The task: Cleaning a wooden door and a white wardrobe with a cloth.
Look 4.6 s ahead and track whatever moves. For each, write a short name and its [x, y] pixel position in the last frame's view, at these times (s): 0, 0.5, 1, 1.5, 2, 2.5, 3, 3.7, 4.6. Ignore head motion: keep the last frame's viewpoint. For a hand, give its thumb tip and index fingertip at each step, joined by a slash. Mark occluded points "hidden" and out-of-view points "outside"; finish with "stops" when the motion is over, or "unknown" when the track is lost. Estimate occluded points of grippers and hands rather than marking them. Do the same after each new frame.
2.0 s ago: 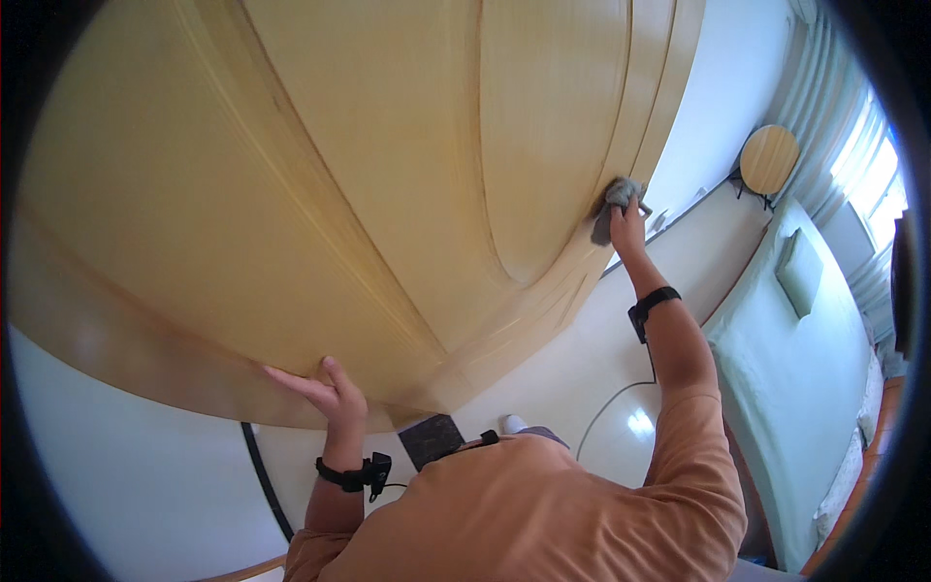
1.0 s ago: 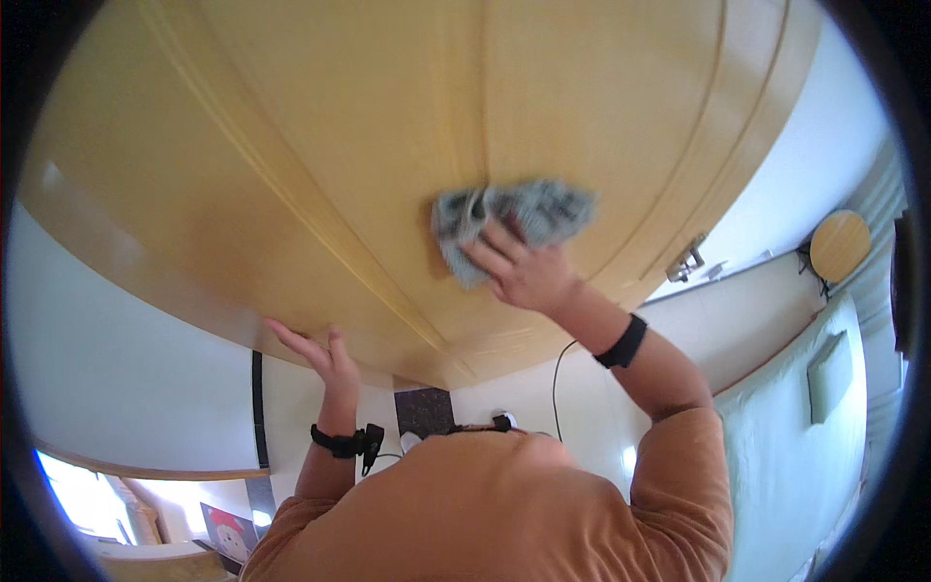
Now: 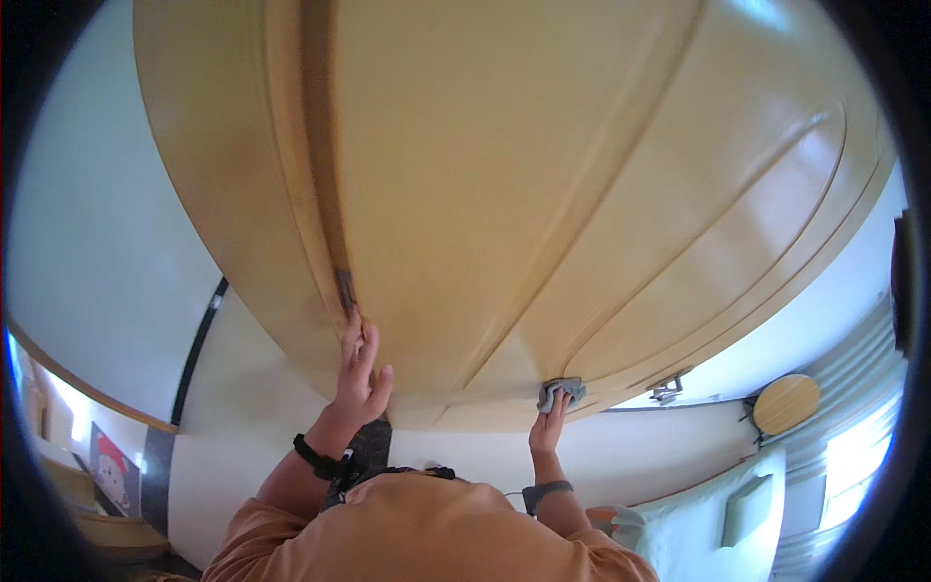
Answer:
grey cleaning cloth: [560, 391] [553, 304] [527, 130] hidden hidden outside [365, 115] hidden hidden
left hand: [385, 363]/[375, 323] [384, 369]/[407, 358] [351, 322]/[360, 310] [340, 317]/[355, 304] [325, 297]/[328, 268] [389, 208]/[372, 177] [430, 256]/[417, 223] [420, 296]/[418, 273] [339, 252]/[321, 229]
right hand: [543, 406]/[559, 386] [500, 358]/[524, 301] [500, 175]/[464, 156] unknown

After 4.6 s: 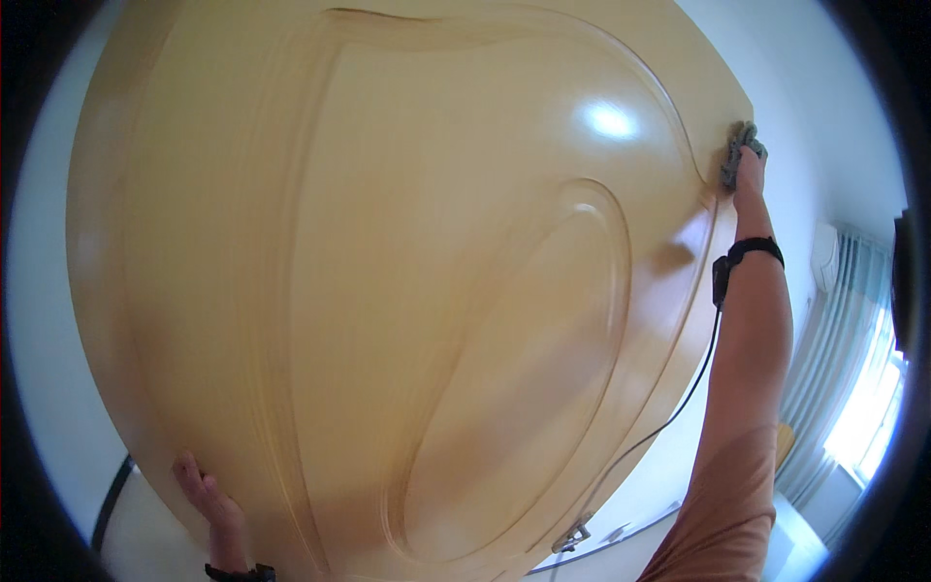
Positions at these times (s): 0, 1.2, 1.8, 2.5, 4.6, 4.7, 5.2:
grey cleaning cloth: [740, 153] [127, 112] [746, 147] [733, 129] [728, 346] [688, 395] outside
left hand: [203, 476]/[185, 449] [272, 549]/[260, 531] [159, 496]/[152, 473] [179, 508]/[172, 490] [184, 523]/[169, 509] [180, 526]/[162, 510] outside
right hand: [742, 142]/[746, 138] [169, 83]/[143, 25] [745, 169]/[756, 143] [732, 157]/[749, 134] [721, 380]/[726, 352] [691, 417]/[695, 387] outside

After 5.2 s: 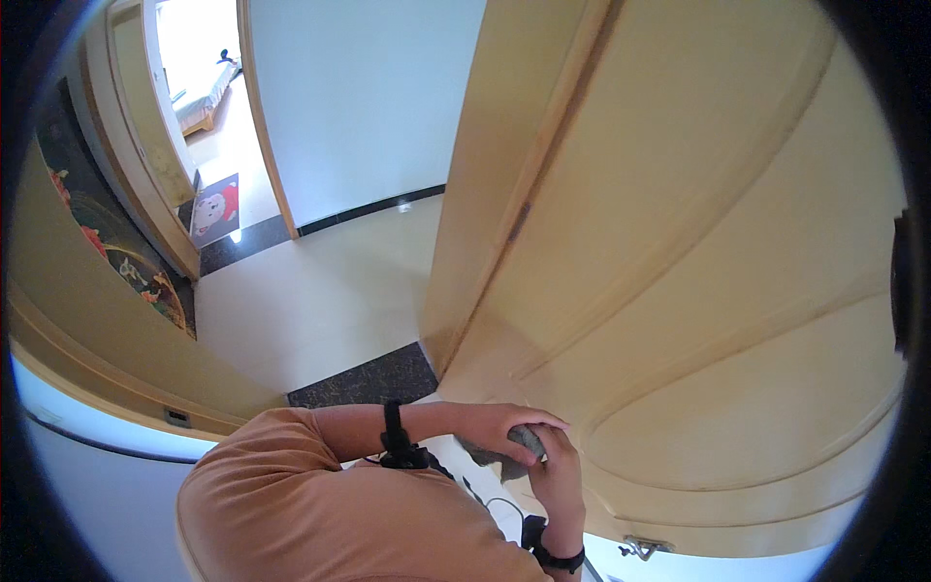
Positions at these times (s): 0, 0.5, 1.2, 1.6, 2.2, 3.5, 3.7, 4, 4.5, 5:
grey cleaning cloth: [509, 448] [446, 221] [869, 368] hidden hidden hidden hidden [750, 445] [701, 457] hidden
left hand: [535, 456]/[567, 417] [422, 192]/[447, 189] [857, 386]/[882, 361] unknown
right hand: [534, 448]/[537, 426] [569, 455]/[571, 452] [598, 538]/[617, 527] [602, 522]/[623, 511] [598, 529]/[621, 518] [600, 537]/[631, 518] [599, 539]/[629, 519] [602, 536]/[632, 515] [592, 534]/[623, 515] [594, 527]/[621, 512]

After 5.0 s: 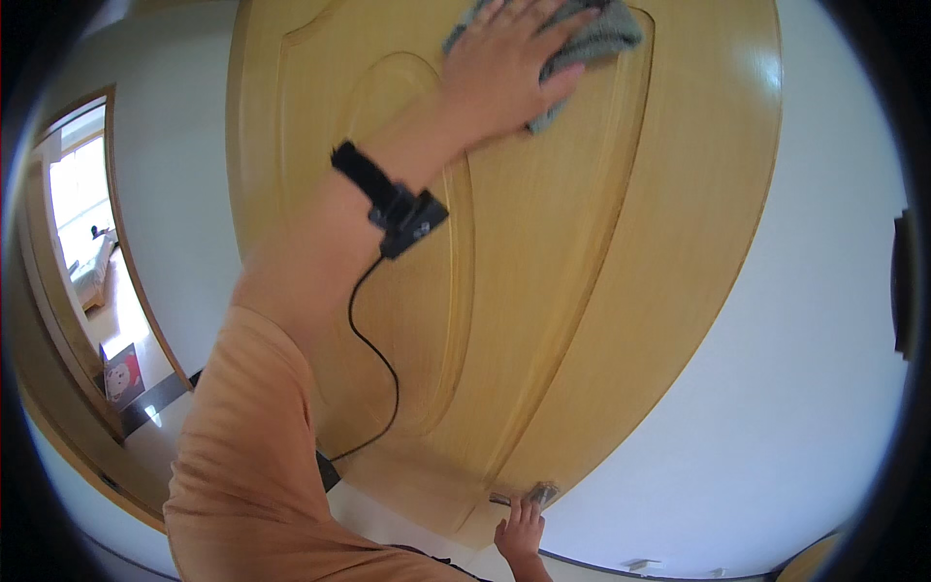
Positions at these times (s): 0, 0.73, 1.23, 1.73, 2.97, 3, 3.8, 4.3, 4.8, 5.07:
grey cleaning cloth: [560, 41] [425, 27] [383, 33] [459, 9] [303, 113] [301, 117] [344, 414] [253, 173] [302, 303] [327, 352]
left hand: [577, 73]/[587, 17] [437, 44]/[429, 6] [399, 44]/[391, 15] [510, 14]/outside [298, 79]/[290, 58] [295, 86]/[286, 66] [346, 400]/[345, 395] [282, 137]/[280, 127] [337, 190]/[335, 158] [344, 377]/[346, 359]
right hand: [502, 521]/[516, 495] [570, 514]/[578, 502] [575, 505]/[588, 494] [507, 515]/[520, 498] [525, 527]/[538, 517] [526, 526]/[539, 516] [538, 516]/[549, 505] [525, 516]/[534, 503] [528, 513]/[538, 506] [532, 509]/[542, 502]

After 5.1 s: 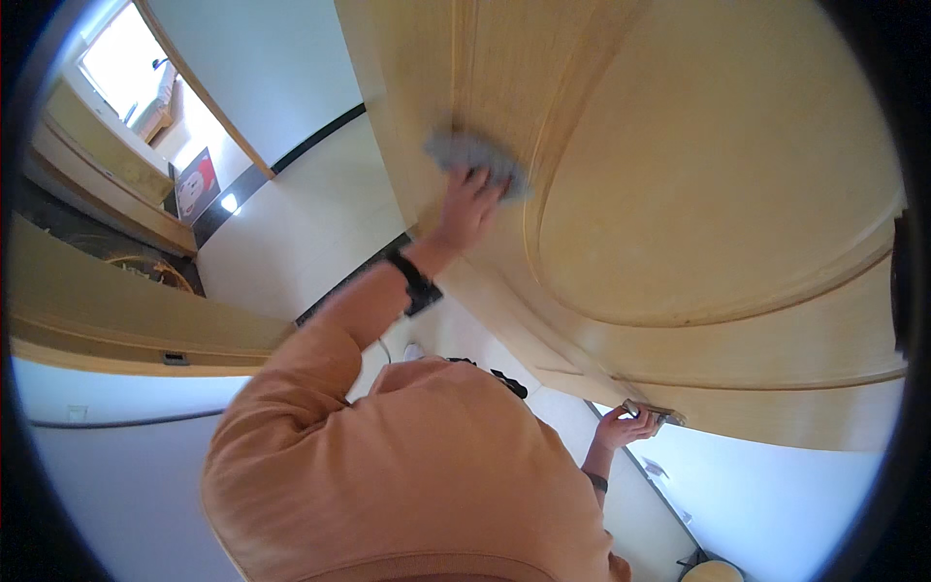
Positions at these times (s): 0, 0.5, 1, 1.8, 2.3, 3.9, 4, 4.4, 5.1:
grey cleaning cloth: [477, 162] [493, 89] [509, 151] [526, 232] hidden hidden hidden [610, 342] [617, 408]
left hand: [495, 199]/[503, 176] [535, 143]/[526, 92] unknown
right hand: [633, 403]/[646, 403] [630, 403]/[643, 404] [622, 399]/[638, 398] [613, 406]/[633, 391] [615, 405]/[634, 393] [612, 405]/[630, 392] [612, 406]/[631, 391] [613, 411]/[635, 393] [605, 415]/[618, 392]

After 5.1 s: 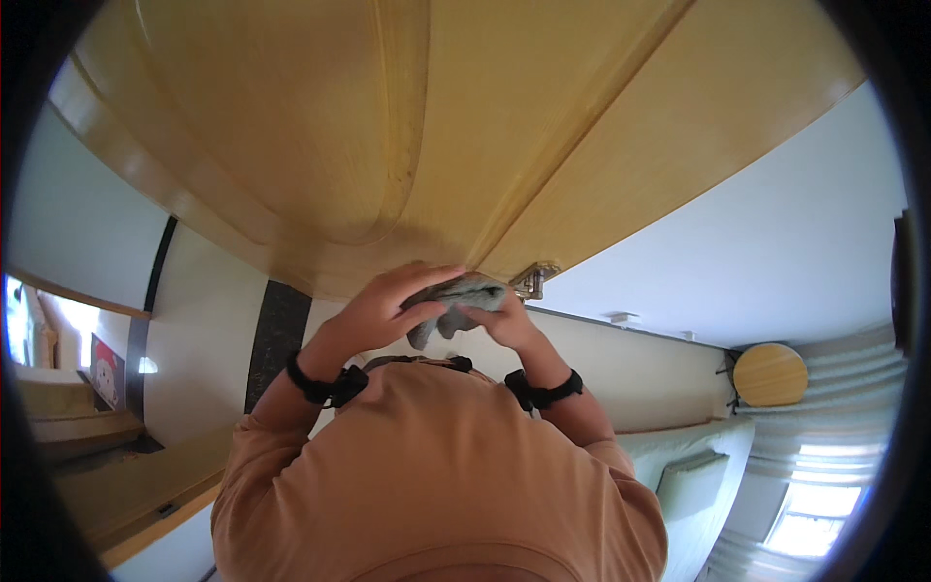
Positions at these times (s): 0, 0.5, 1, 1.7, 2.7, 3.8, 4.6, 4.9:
grey cleaning cloth: [454, 301] hidden [567, 197] [501, 263] [429, 256] [360, 261] [491, 338] [397, 353]
left hand: [439, 304]/[458, 270] [268, 238]/[275, 222] [247, 280]/[254, 271] [329, 250]/[324, 212] [317, 350]/[303, 327] [302, 404]/[297, 384] [480, 350]/[475, 309] [395, 342]/[385, 332]

